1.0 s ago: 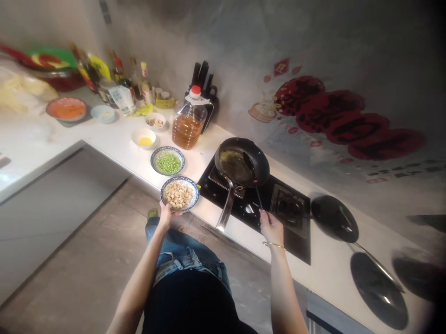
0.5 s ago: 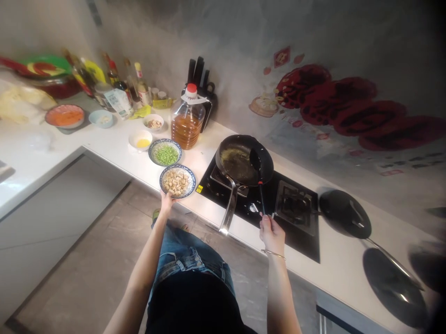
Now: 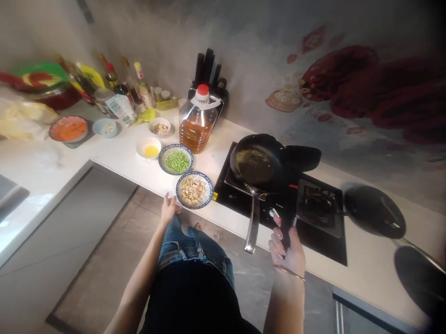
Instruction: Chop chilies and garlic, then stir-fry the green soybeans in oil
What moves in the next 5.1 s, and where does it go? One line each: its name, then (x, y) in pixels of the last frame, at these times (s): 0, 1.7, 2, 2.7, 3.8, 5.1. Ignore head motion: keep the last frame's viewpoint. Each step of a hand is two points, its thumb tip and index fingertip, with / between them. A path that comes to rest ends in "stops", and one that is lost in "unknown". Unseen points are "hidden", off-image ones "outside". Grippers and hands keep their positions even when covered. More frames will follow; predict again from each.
black spatula with red band: (293, 188) (263, 169) (287, 183) (317, 172) (307, 162) (305, 175)
small white bowl for chilies and garlic: (161, 128) (154, 136) (184, 135) (268, 131) (272, 139) (276, 132)
chopped chilies and garlic: (161, 129) (156, 137) (185, 136) (287, 131) (304, 175) (337, 189)
left hand: (176, 194)/(169, 190) (147, 134)/(154, 131) unknown
right hand: (292, 226)/(275, 220) (274, 193)/(278, 187) (306, 216)/(307, 208) (355, 219)/(344, 201) (320, 204)/(321, 190) (312, 215)/(311, 199)

